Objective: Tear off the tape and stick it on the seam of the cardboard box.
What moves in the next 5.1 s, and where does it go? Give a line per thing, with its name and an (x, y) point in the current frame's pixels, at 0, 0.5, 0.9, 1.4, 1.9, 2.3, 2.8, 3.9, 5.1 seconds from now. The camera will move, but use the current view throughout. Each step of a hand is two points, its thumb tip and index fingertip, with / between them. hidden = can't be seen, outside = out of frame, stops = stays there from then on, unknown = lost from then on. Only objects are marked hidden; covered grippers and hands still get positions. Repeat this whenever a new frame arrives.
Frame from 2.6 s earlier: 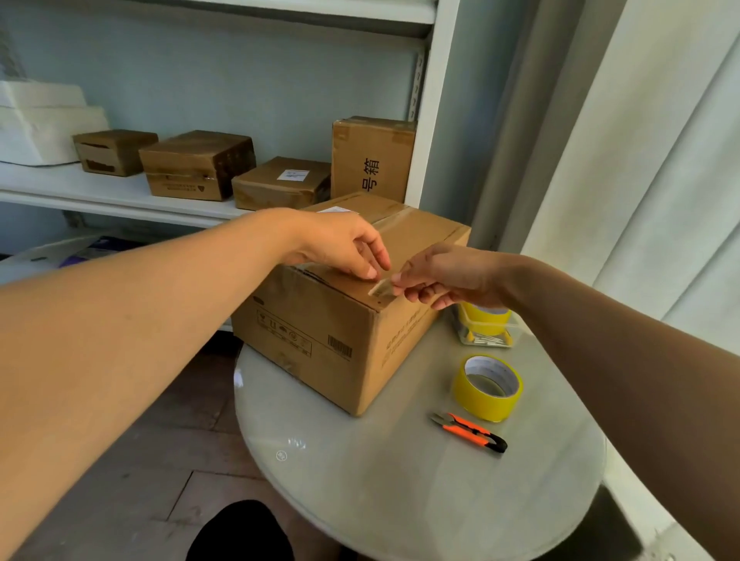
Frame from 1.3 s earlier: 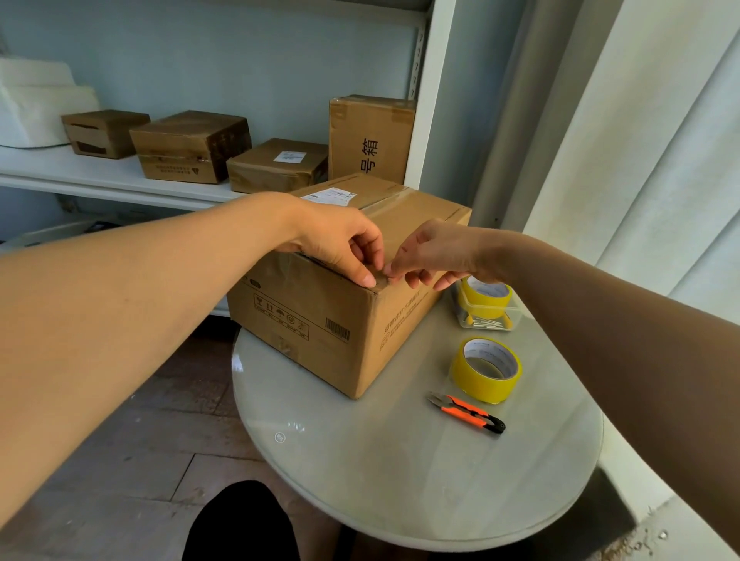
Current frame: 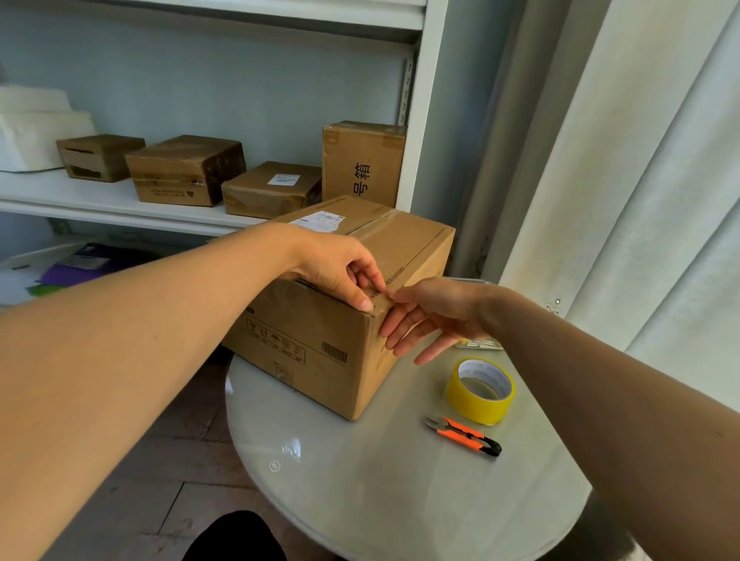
large cardboard box: (345, 301) (337, 297) (336, 303) (343, 302) (341, 304) (344, 304) (343, 302) (331, 297) (342, 281)
left hand: (372, 309)/(389, 290) (335, 268)/(343, 251) (337, 263)/(352, 255) (340, 269)/(331, 240) (280, 222)/(294, 203) (271, 268)/(273, 275) (243, 272)/(269, 255) (335, 317)/(392, 261) (395, 295)/(461, 268)
right hand: (383, 289)/(384, 337) (386, 296)/(403, 323) (433, 280)/(430, 291) (429, 267)/(430, 271) (431, 262)/(422, 279) (435, 262)/(435, 277) (439, 267)/(437, 280) (436, 255)/(465, 244) (472, 307)/(460, 291)

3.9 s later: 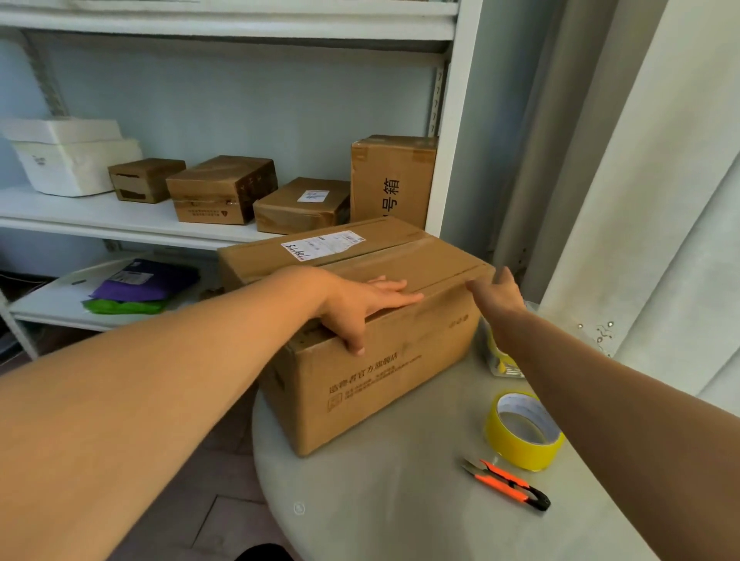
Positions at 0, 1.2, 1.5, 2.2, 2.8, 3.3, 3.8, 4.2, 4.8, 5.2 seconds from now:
large cardboard box: (358, 324) (367, 308) stops
yellow tape roll: (524, 430) (524, 430) (524, 430) (519, 433) (511, 422) (526, 433) stops
orange and black snips: (508, 485) (508, 485) (508, 485) (508, 485) (508, 485) (508, 489) (510, 416) (493, 419) (483, 427) (493, 478)
clear tape piece: hidden hidden hidden hidden hidden (477, 438) (477, 435) (473, 435) (472, 437) (459, 430)
left hand: (361, 350)/(422, 289) (426, 325)/(500, 297) (453, 328)/(495, 301) (488, 427)/(485, 427) (471, 425)/(468, 426) (470, 429)/(470, 429) (465, 421)/(468, 426) (464, 420)/(466, 426) (461, 423)/(462, 432) (457, 424)/(459, 425)
right hand: (471, 279)/(503, 266) (513, 339)/(499, 320) (516, 364)/(508, 370) (503, 449)/(493, 382) (502, 442)/(496, 374) (482, 490)/(493, 443) (511, 425)/(507, 399) (494, 402)/(482, 372) (484, 399)/(475, 385) (510, 484)/(512, 476)

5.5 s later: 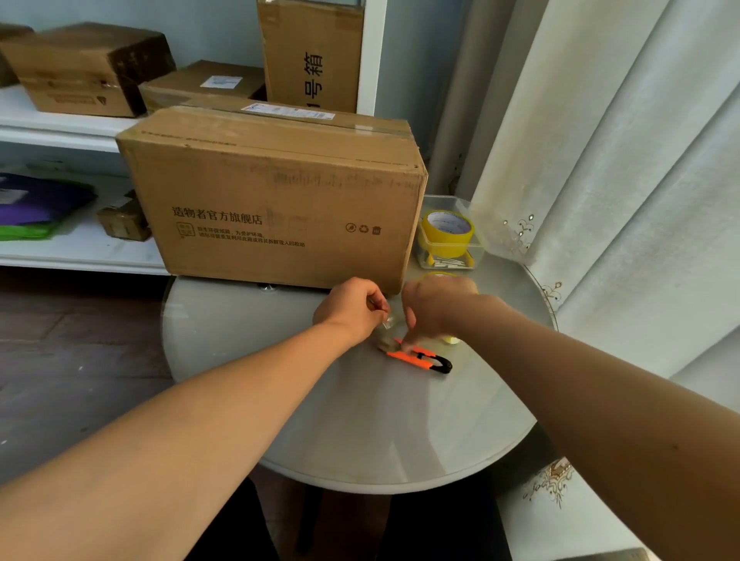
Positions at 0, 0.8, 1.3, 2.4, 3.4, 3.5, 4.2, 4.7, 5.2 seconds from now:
clear tape piece: (387, 320) (386, 286) (395, 273) (408, 108) (408, 161) (406, 161) (403, 173) (411, 175) (409, 177)
left hand: (386, 312)/(384, 314) (370, 276)/(375, 271) (375, 264)/(382, 262) (394, 94)/(383, 106) (389, 164)/(394, 148) (387, 165)/(391, 151) (387, 157)/(390, 159) (412, 163)/(393, 154) (408, 165)/(391, 157)
right hand: (401, 342)/(410, 303) (431, 286)/(408, 268) (403, 282)/(410, 260) (421, 102)/(433, 116) (421, 162)/(436, 171) (415, 162)/(434, 172) (419, 173)/(433, 182) (414, 175)/(431, 189) (413, 176)/(430, 193)

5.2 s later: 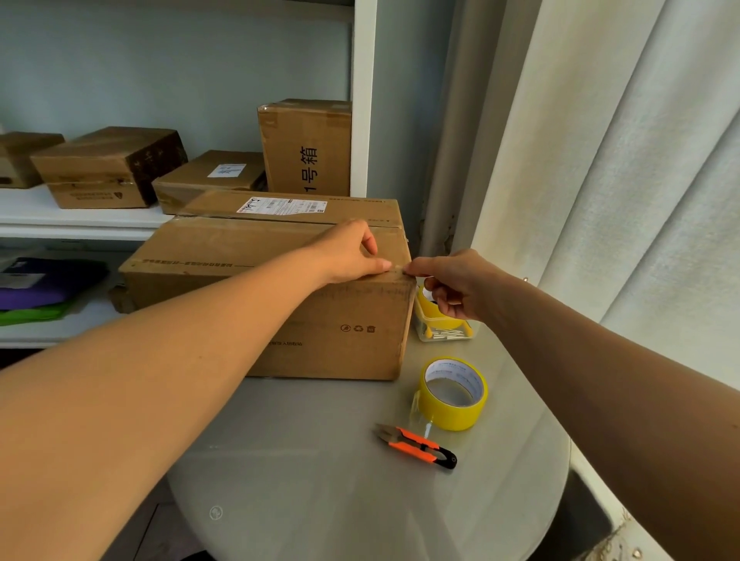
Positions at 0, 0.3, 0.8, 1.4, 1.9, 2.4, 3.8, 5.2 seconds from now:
large cardboard box: (277, 287) (277, 287) (277, 287) (284, 291) (278, 284) (254, 232) (281, 324) (286, 308)
left hand: (396, 259)/(380, 251) (393, 265)/(393, 262) (386, 261)/(379, 269) (242, 249)/(187, 211) (201, 238)/(141, 201) (143, 196)/(81, 201) (188, 245)/(179, 243) (422, 395)/(428, 390)
right hand: (401, 269)/(419, 284) (400, 261)/(437, 283) (399, 269)/(406, 282) (374, 261)/(391, 273) (364, 269)/(398, 272) (367, 239)/(392, 221) (390, 259)/(393, 231) (441, 408)/(442, 396)

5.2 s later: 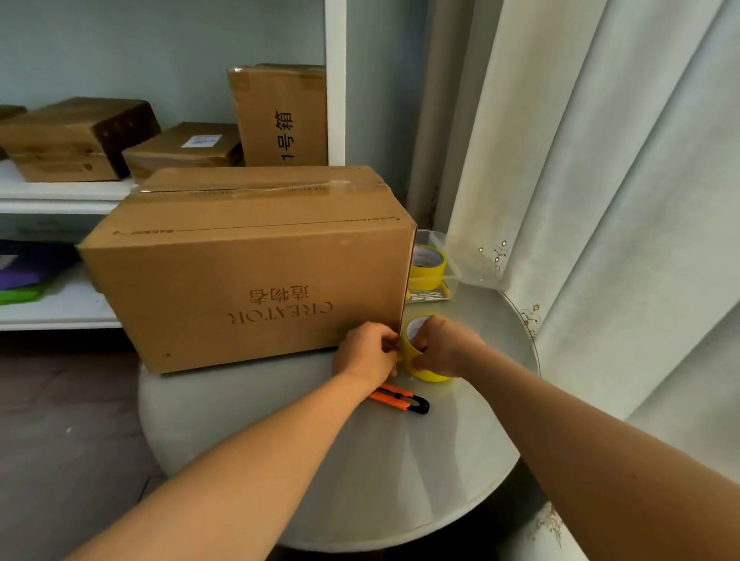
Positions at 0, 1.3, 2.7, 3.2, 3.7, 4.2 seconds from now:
orange and black snips: (394, 398) (394, 398) (382, 342) (383, 346) (398, 391) (397, 411)
left hand: (398, 350)/(404, 346) (369, 352)/(368, 354) (371, 352)/(371, 356) (372, 353)/(372, 355) (366, 355)/(368, 355) (361, 353)/(363, 353)
right hand: (415, 360)/(417, 350) (363, 347)/(387, 327) (379, 343)/(371, 306) (376, 328)/(369, 312) (386, 395)/(394, 371) (391, 339)/(384, 328)

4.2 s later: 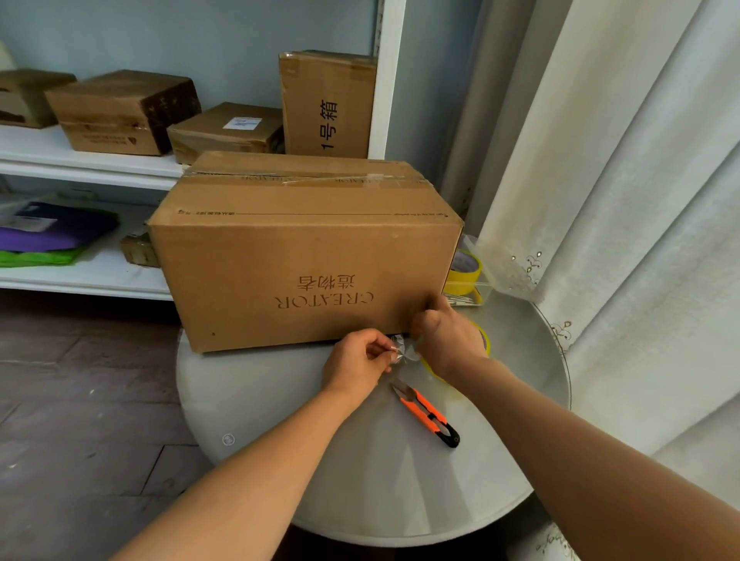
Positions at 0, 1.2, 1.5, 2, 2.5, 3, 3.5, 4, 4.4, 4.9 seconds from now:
clear tape piece: (405, 348) (418, 260) (410, 237) (440, 159) (437, 209) (444, 220) (449, 216) (448, 220) (441, 224) (441, 224)
left hand: (393, 353)/(396, 353) (412, 264)/(413, 264) (411, 239)/(412, 236) (429, 172)/(433, 166) (416, 186)/(420, 198) (444, 204)/(423, 213) (460, 190)/(416, 218) (453, 201)/(417, 222) (440, 217)/(428, 213) (443, 220)/(433, 222)
right hand: (423, 341)/(416, 330) (412, 255)/(416, 249) (397, 243)/(410, 235) (447, 153)/(454, 164) (456, 206)/(462, 217) (458, 220)/(462, 230) (457, 219)/(463, 228) (457, 220)/(463, 228) (445, 217)/(472, 232) (442, 218)/(447, 237)

